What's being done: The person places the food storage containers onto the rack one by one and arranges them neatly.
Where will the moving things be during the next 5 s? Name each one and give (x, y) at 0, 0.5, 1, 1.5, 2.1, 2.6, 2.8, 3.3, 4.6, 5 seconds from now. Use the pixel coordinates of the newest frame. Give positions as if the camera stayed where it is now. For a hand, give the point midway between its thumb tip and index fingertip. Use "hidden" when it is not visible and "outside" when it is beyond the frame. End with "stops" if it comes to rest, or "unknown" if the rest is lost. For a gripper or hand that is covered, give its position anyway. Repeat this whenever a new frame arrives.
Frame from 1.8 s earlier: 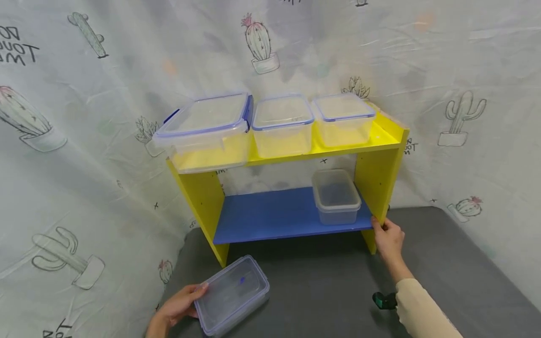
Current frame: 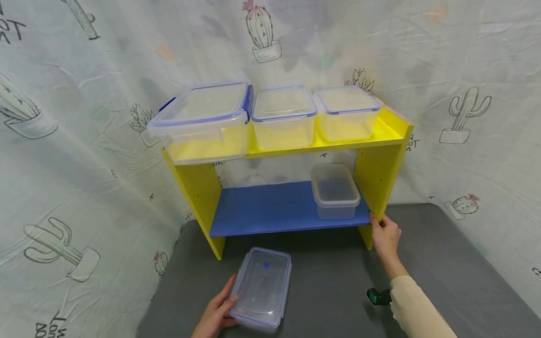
clear rectangular food container with blue-trimmed lid and blue valve: (262, 289) (265, 290) (267, 286) (267, 280) (260, 264) (255, 249) (256, 245) (256, 243) (259, 227) (260, 222)
left hand: (231, 289) (236, 295) (236, 293) (236, 288) (227, 273) (221, 258) (223, 255) (223, 251) (229, 233) (230, 228)

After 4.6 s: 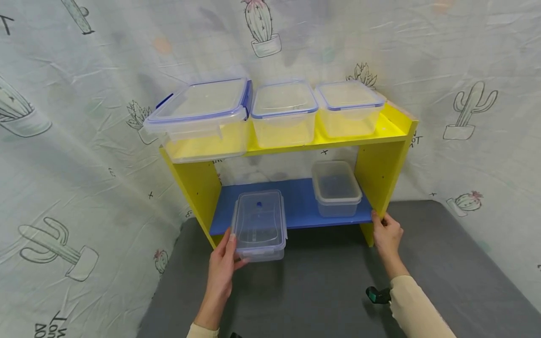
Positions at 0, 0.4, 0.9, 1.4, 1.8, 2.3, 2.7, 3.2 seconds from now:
clear rectangular food container with blue-trimmed lid and blue valve: (260, 225) (260, 220) (261, 215) (262, 212) (261, 212) (260, 204) (262, 201) (262, 199)
left hand: (229, 231) (230, 226) (232, 222) (233, 222) (264, 233) (263, 227) (262, 223) (262, 220)

